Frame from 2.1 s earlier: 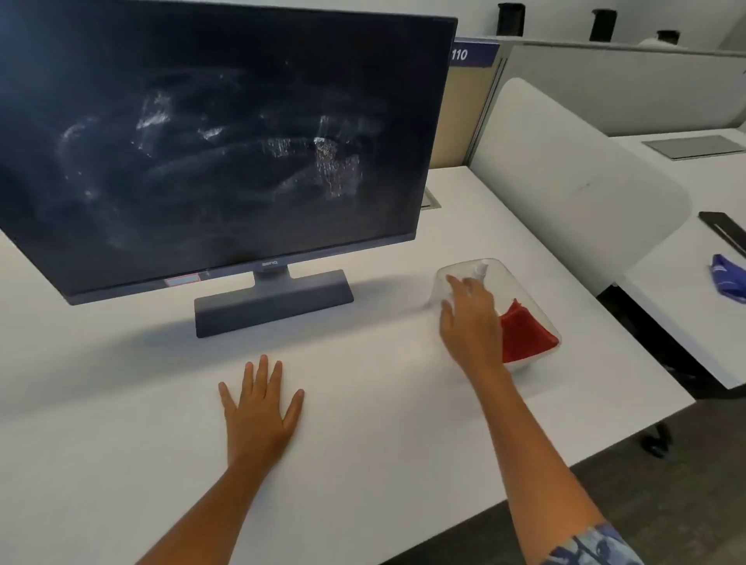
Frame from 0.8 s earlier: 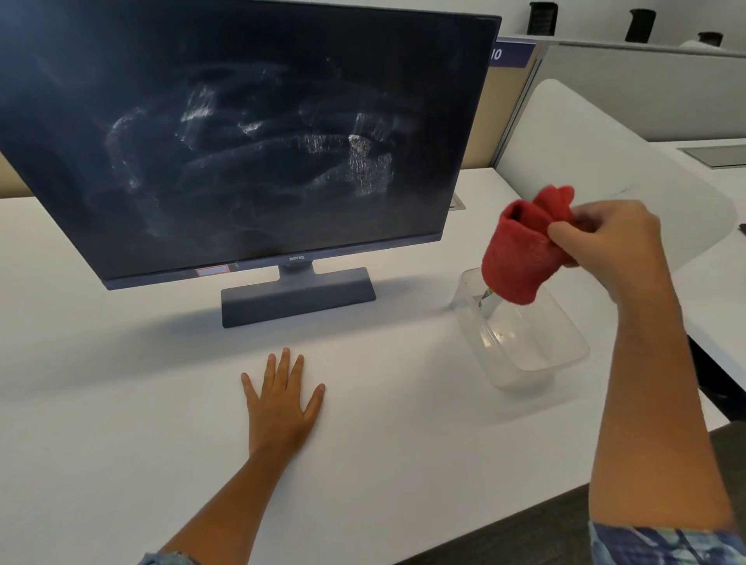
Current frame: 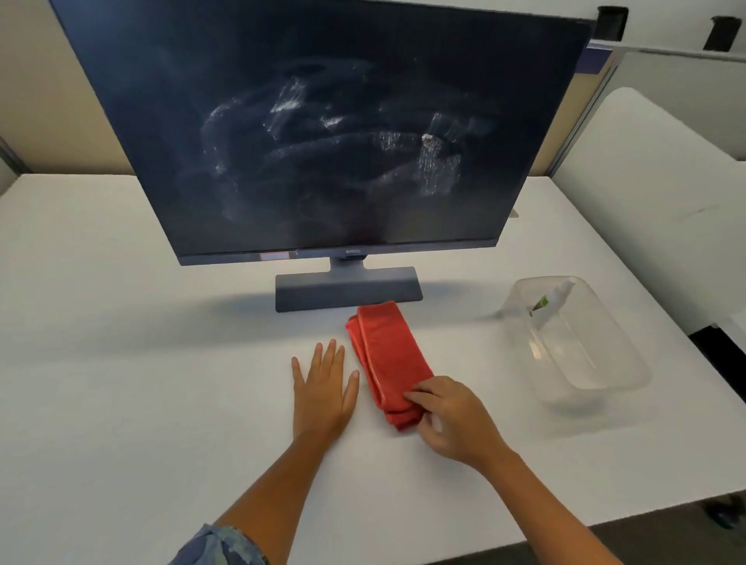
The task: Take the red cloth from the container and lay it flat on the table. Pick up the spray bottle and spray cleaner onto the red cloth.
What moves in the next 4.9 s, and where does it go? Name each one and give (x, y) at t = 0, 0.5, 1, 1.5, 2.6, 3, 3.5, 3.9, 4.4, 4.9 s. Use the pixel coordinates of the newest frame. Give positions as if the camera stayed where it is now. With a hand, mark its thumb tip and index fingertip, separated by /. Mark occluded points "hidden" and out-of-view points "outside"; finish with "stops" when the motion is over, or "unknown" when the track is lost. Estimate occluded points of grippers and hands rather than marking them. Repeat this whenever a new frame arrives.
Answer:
red cloth: (389, 362) (385, 352) (422, 362) (417, 364) (416, 387) stops
small white spray bottle: (550, 304) (550, 304) (550, 304) (550, 304) (550, 304) (550, 304) (551, 302) (597, 269) (477, 368) (421, 413)
left hand: (352, 370)/(339, 343) (355, 373)/(339, 343) (355, 375)/(341, 346) (354, 376)/(341, 346) (375, 387)/(360, 349) stops
right hand: (424, 416)/(410, 392) (374, 404)/(381, 357) (483, 358)/(474, 351) (457, 362)/(457, 343) (416, 384)/(421, 351) (541, 305)/(556, 284) (550, 291)/(565, 293) (605, 254)/(611, 258) (478, 311)/(461, 343) (409, 353)/(397, 392)

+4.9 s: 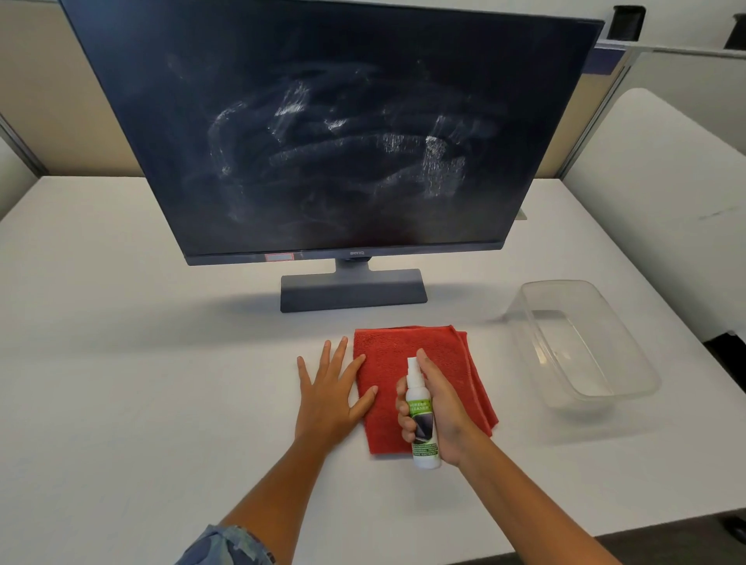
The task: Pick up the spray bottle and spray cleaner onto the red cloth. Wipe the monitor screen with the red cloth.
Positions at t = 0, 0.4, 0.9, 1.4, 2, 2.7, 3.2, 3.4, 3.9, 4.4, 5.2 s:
red cloth: (420, 384) (420, 384) (420, 384) (420, 384) (420, 384) (420, 384) (420, 384) (420, 384) (424, 382) (349, 361) (302, 193)
small white spray bottle: (421, 416) (417, 403) (423, 408) (439, 430) (494, 343) (501, 344) stops
left hand: (374, 384)/(361, 351) (374, 384)/(362, 351) (374, 384)/(362, 352) (374, 385)/(360, 352) (372, 386)/(360, 353) (372, 385)/(360, 352) (371, 384)/(348, 348) (372, 386)/(355, 347) (377, 371)/(380, 350) (338, 306)/(346, 291) (189, 41)/(176, 3)
right hand: (411, 355)/(397, 395) (406, 345)/(406, 384) (415, 354)/(413, 388) (432, 373)/(429, 407) (485, 337)/(490, 331) (482, 350)/(497, 339) (486, 385)/(521, 368) (435, 403)/(441, 375) (402, 407)/(404, 361) (361, 330)/(372, 346) (298, 143)/(299, 150)

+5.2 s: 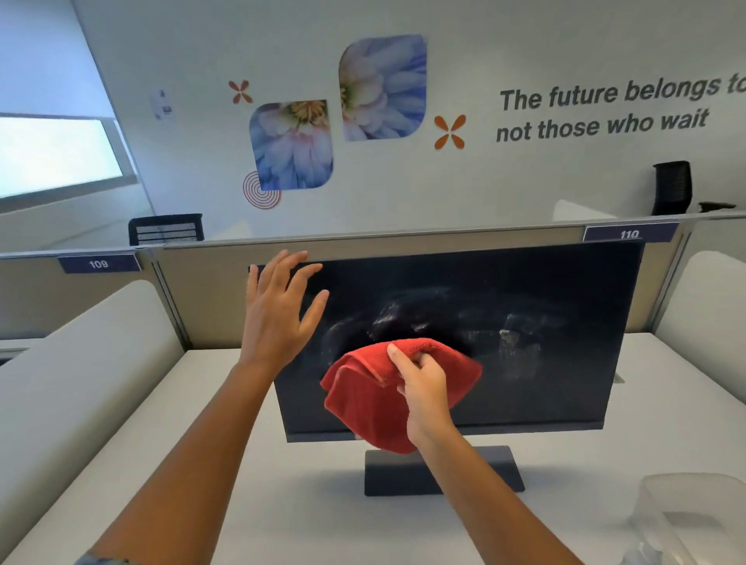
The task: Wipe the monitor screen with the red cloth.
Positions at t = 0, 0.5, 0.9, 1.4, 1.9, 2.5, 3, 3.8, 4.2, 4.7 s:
red cloth: (394, 389) (407, 366) (425, 327) (367, 408) (364, 325) (376, 393) (392, 341) (491, 308) (558, 374) (435, 356)
left hand: (323, 292)/(317, 269) (332, 267)/(324, 259) (326, 266)/(325, 255) (318, 266)/(323, 250) (314, 259)/(327, 249) (315, 262)/(327, 252) (313, 263)/(326, 253) (320, 271)/(327, 250) stops
right hand: (391, 346)/(391, 350) (380, 369)/(394, 331) (383, 316)/(413, 278) (337, 426)/(316, 393) (313, 333)/(308, 292) (346, 398)/(328, 363) (356, 348)/(353, 306) (450, 298)/(477, 255) (553, 342)/(606, 335) (395, 335)/(438, 308)

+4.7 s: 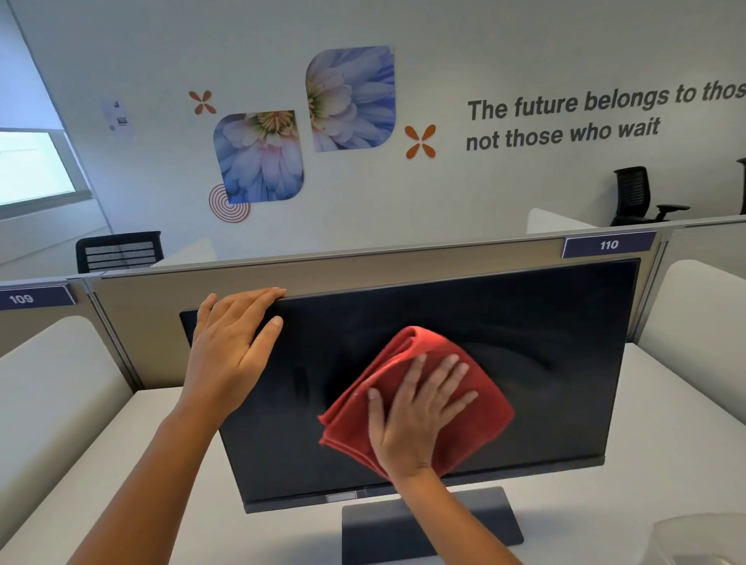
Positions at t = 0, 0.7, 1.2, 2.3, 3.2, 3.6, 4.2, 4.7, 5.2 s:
red cloth: (417, 405) (312, 483) (432, 471) (304, 392) (442, 371) (544, 388) (436, 436) (327, 433) (387, 455)
left hand: (273, 315)/(280, 289) (272, 316)/(281, 289) (274, 315)/(283, 288) (262, 326)/(279, 290) (274, 329)/(282, 291) (280, 331)/(281, 289) (286, 342)/(273, 291) (273, 352)/(272, 291) (344, 435)/(331, 406)
right hand: (370, 382)/(418, 347) (287, 511)/(268, 462) (402, 469)/(410, 422) (240, 392)/(262, 340) (400, 364)/(429, 308) (517, 356)/(578, 329) (392, 399)/(453, 380) (273, 446)/(280, 389) (346, 470)/(347, 416)

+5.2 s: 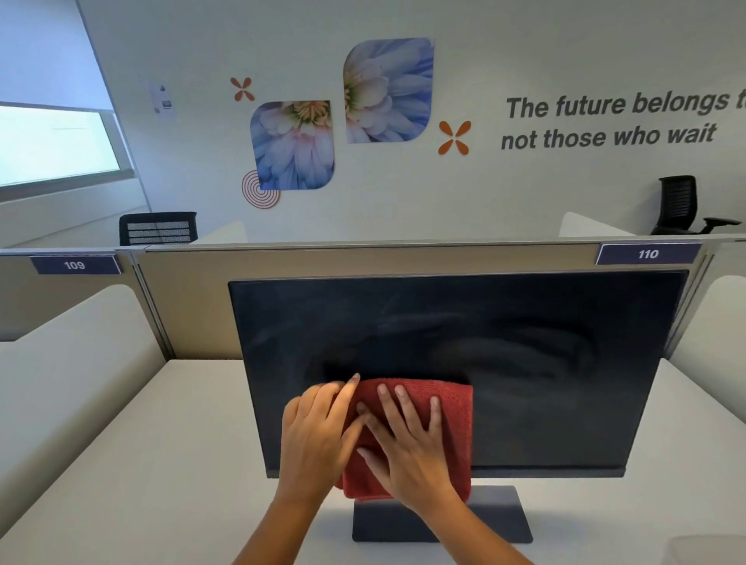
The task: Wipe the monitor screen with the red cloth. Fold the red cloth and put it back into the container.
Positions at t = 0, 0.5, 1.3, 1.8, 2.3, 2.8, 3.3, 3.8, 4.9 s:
red cloth: (406, 439) (437, 542) outside outside outside outside outside outside outside
left hand: (366, 415)/(355, 387) (405, 473)/(413, 470) outside outside outside outside outside outside outside
right hand: (364, 449)/(369, 399) (451, 489)/(450, 437) outside outside outside outside outside outside (639, 561)/outside

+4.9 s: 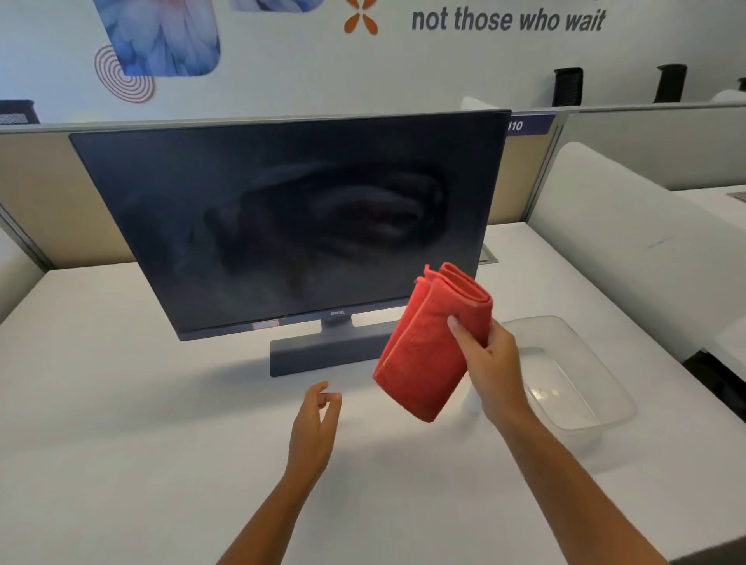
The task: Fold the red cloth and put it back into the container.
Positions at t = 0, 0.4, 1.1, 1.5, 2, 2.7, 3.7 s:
red cloth: (434, 341) (619, 309) (574, 398) (571, 402) (560, 412) stops
small white spray bottle: (480, 388) (480, 388) (480, 388) (480, 388) (480, 388) (481, 382) (532, 353)
left hand: (337, 396)/(329, 384) (335, 439)/(329, 423) stops
right hand: (450, 314)/(452, 316) (625, 297)/(637, 297) (552, 412)/(545, 406) (557, 410)/(547, 410) (507, 353)/(513, 341) (485, 362)/(489, 344) (533, 337)/(543, 317)

